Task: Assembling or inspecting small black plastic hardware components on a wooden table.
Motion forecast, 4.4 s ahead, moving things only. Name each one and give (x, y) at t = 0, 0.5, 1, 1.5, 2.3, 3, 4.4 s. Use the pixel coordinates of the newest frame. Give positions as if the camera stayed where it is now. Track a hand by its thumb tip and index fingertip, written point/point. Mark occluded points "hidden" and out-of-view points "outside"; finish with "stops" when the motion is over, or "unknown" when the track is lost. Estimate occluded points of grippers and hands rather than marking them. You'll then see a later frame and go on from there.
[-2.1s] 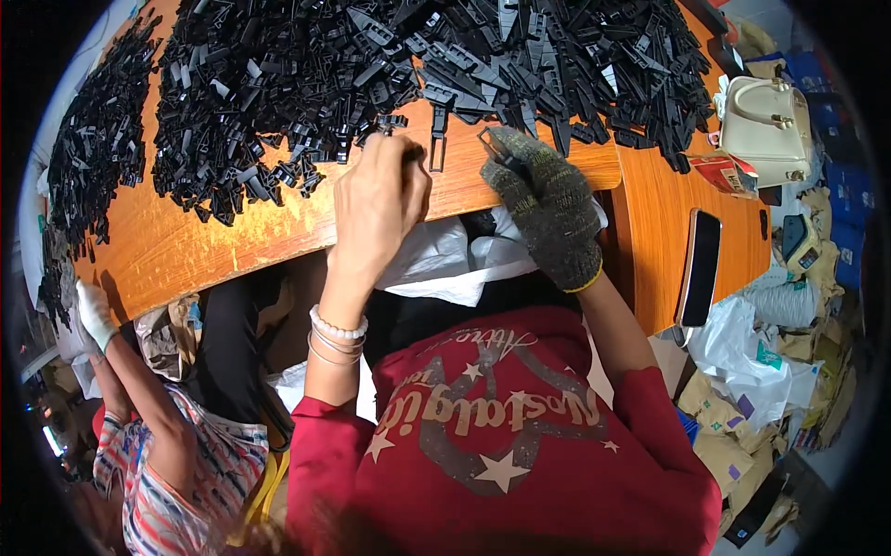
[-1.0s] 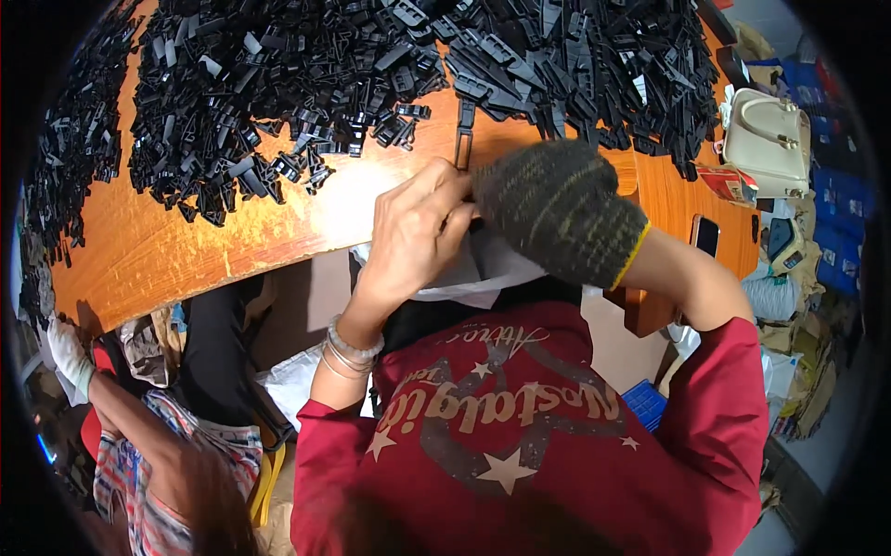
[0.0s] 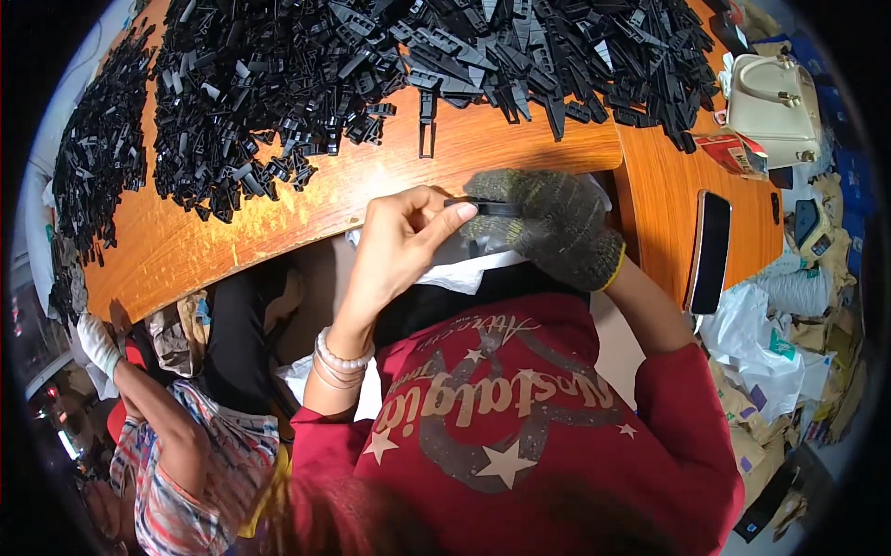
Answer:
long black slotted plastic piece: (427, 121) (421, 134) (487, 162) (476, 166) (465, 168) (498, 207) hidden
small black plastic clip: hidden hidden hidden (448, 168) (442, 166) (467, 205) hidden
left hand: (467, 213)/(440, 233) (421, 152)/(403, 168) (380, 137)/(366, 131) (443, 175)/(441, 167) (443, 173)/(436, 161) (471, 205)/(458, 203) (429, 168)/(417, 157)
right hand: (488, 236)/(474, 185) (502, 236)/(481, 201) (490, 213)/(477, 176) (488, 181)/(476, 147) (475, 186)/(482, 165) (503, 232)/(487, 189) (489, 171)/(484, 134)

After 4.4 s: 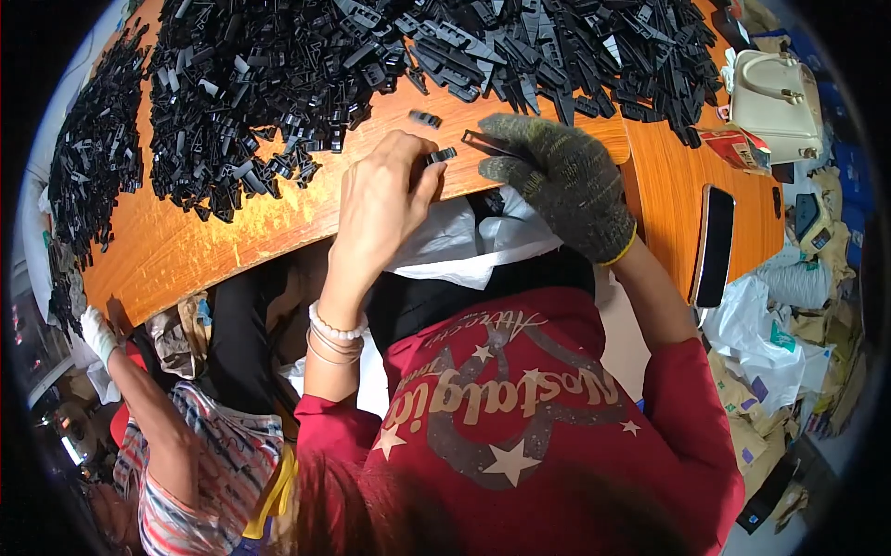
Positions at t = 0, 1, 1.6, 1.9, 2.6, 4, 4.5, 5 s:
long black slotted plastic piece: (494, 146) hidden (489, 195) hidden hidden hidden hidden hidden
small black plastic clip: (440, 156) (450, 173) hidden hidden hidden hidden hidden hidden
small black plastic clip: (425, 120) (425, 120) (425, 120) (425, 120) (425, 120) (426, 117) (455, 157) (453, 161)
long black slotted plastic piece: hidden hidden hidden hidden hidden (499, 140) (504, 158) (489, 158)
left hand: (437, 163)/(424, 152) (451, 183)/(444, 167) (465, 183)/(461, 190) (489, 186)/(466, 189) (422, 74)/(429, 56) (447, 119)/(414, 138) (458, 166)/(455, 152) (461, 172)/(454, 161)
right hand: (498, 166)/(493, 129) (472, 182)/(458, 161) (483, 209)/(474, 178) (495, 233)/(493, 192) (521, 243)/(520, 188) (496, 176)/(491, 135) (507, 175)/(504, 141) (485, 189)/(471, 165)

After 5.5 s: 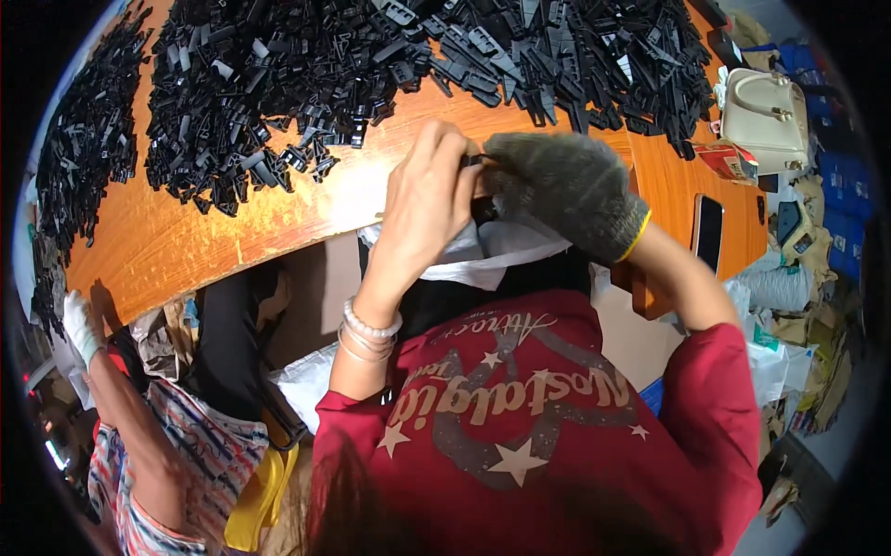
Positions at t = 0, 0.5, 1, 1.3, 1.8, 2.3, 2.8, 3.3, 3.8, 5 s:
small black plastic clip: (471, 160) (483, 189) hidden hidden hidden hidden hidden hidden hidden hidden
long black slotted plastic piece: (496, 163) (517, 193) hidden hidden hidden hidden hidden hidden hidden hidden
long black slotted plastic piece: hidden hidden hidden hidden hidden (485, 168) (489, 161) (509, 145) (535, 148) hidden
left hand: (471, 169)/(466, 157) (483, 190)/(488, 189) (455, 122)/(449, 121) (450, 92)/(460, 63) (486, 165)/(507, 125) (438, 103)/(402, 55) (452, 85)/(441, 58) (440, 80)/(436, 62) (476, 162)/(475, 139) (473, 170)/(483, 149)
right hand: (504, 183)/(504, 161) (529, 210)/(518, 167) (547, 238)/(535, 200) (546, 218)/(542, 186) (504, 195)/(497, 151) (500, 221)/(479, 182) (487, 222)/(471, 177) (509, 184)/(498, 153) (526, 169)/(525, 145) (516, 176)/(507, 151)

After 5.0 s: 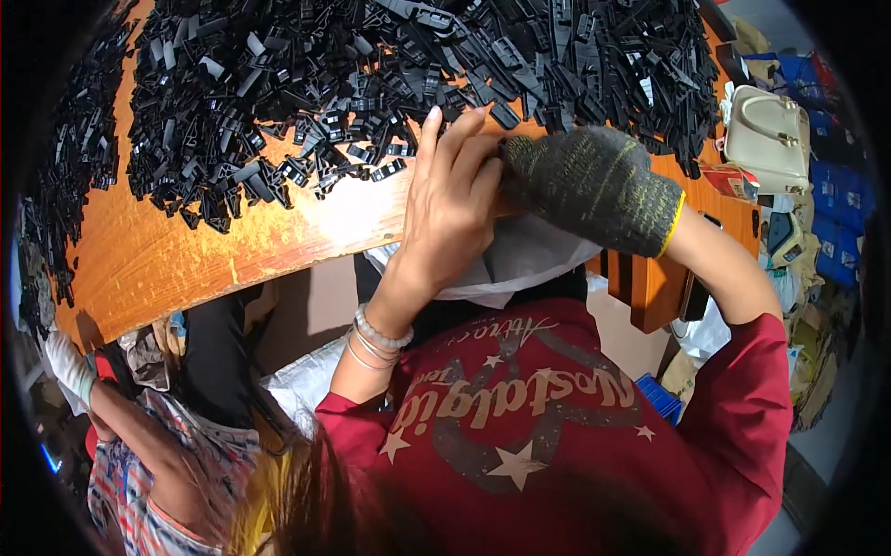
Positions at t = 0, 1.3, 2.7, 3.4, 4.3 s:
small black plastic clip: hidden (498, 149) hidden (510, 169) (509, 178)
long black slotted plastic piece: hidden hidden (511, 141) (557, 169) hidden
left hand: (482, 185)/(494, 164) (521, 217)/(499, 227) (514, 177)/(523, 160) (497, 172)/(500, 161) (499, 189)/(497, 179)
right hand: (527, 194)/(518, 167) (522, 246)/(527, 202) (519, 190)/(514, 146) (562, 193)/(558, 162) (565, 199)/(549, 180)

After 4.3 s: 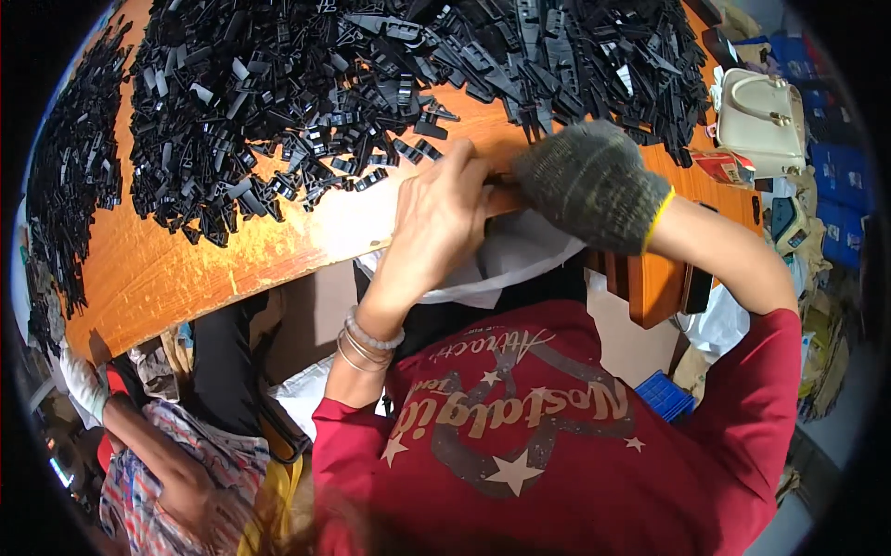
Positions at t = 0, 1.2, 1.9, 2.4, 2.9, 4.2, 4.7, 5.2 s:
small black plastic clip: (494, 178) hidden (468, 190) (500, 220) (498, 227) hidden hidden hidden
long black slotted plastic piece: hidden hidden (513, 189) (525, 218) (521, 223) hidden hidden hidden
long black slotted plastic piece: hidden hidden hidden hidden hidden (513, 216) (535, 177) (484, 178)
small black plastic clip: hidden hidden hidden (434, 150) (434, 150) (434, 150) (473, 179) (467, 181)
left hand: (484, 190)/(481, 180) (471, 174)/(480, 154) (465, 199)/(464, 184) (483, 213)/(494, 249) (488, 232)/(466, 249) (495, 205)/(491, 215) (467, 187)/(464, 177) (466, 188)/(466, 173)
right hand: (554, 196)/(538, 177) (498, 186)/(486, 160) (530, 211)/(521, 179) (537, 233)/(524, 196) (539, 235)/(526, 200) (519, 205)/(500, 177) (525, 191)/(529, 152) (502, 200)/(501, 174)

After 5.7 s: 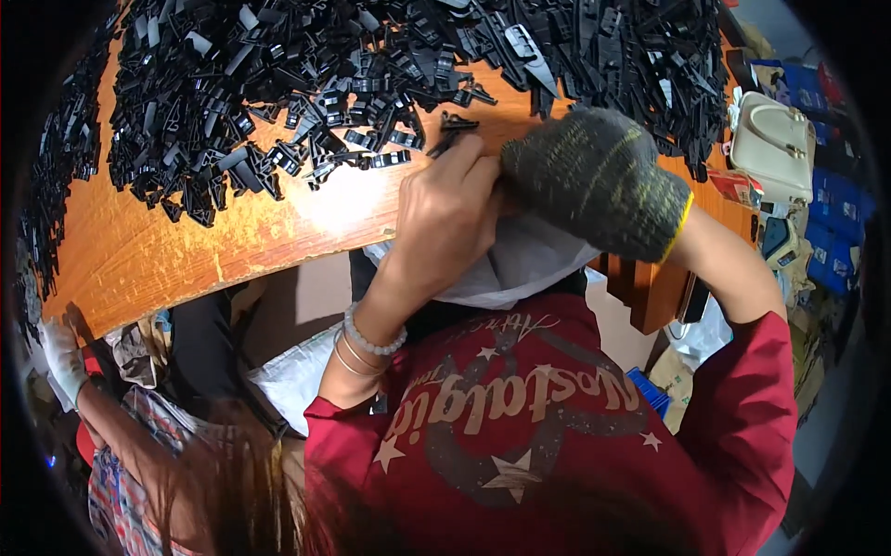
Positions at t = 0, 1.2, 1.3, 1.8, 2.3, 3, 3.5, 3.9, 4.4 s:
long black slotted plastic piece: hidden hidden hidden hidden hidden (547, 180) (540, 173) (545, 173) (526, 184)
small black plastic clip: hidden hidden hidden hidden hidden hidden (480, 162) (491, 166) (499, 180)
left hand: (492, 193)/(491, 183) (510, 220)/(508, 220) (514, 222)/(508, 222) (544, 72)/(518, 44) (486, 84)/(480, 64) (442, 150)/(428, 139) (463, 175)/(463, 150) (472, 178)/(478, 159) (486, 188)/(487, 173)
right hand: (524, 200)/(518, 172) (546, 252)/(532, 211) (545, 254)/(531, 213) (548, 261)/(537, 233) (539, 204)/(531, 180) (543, 196)/(542, 164) (548, 201)/(537, 168) (549, 196)/(547, 158) (542, 203)/(533, 167)

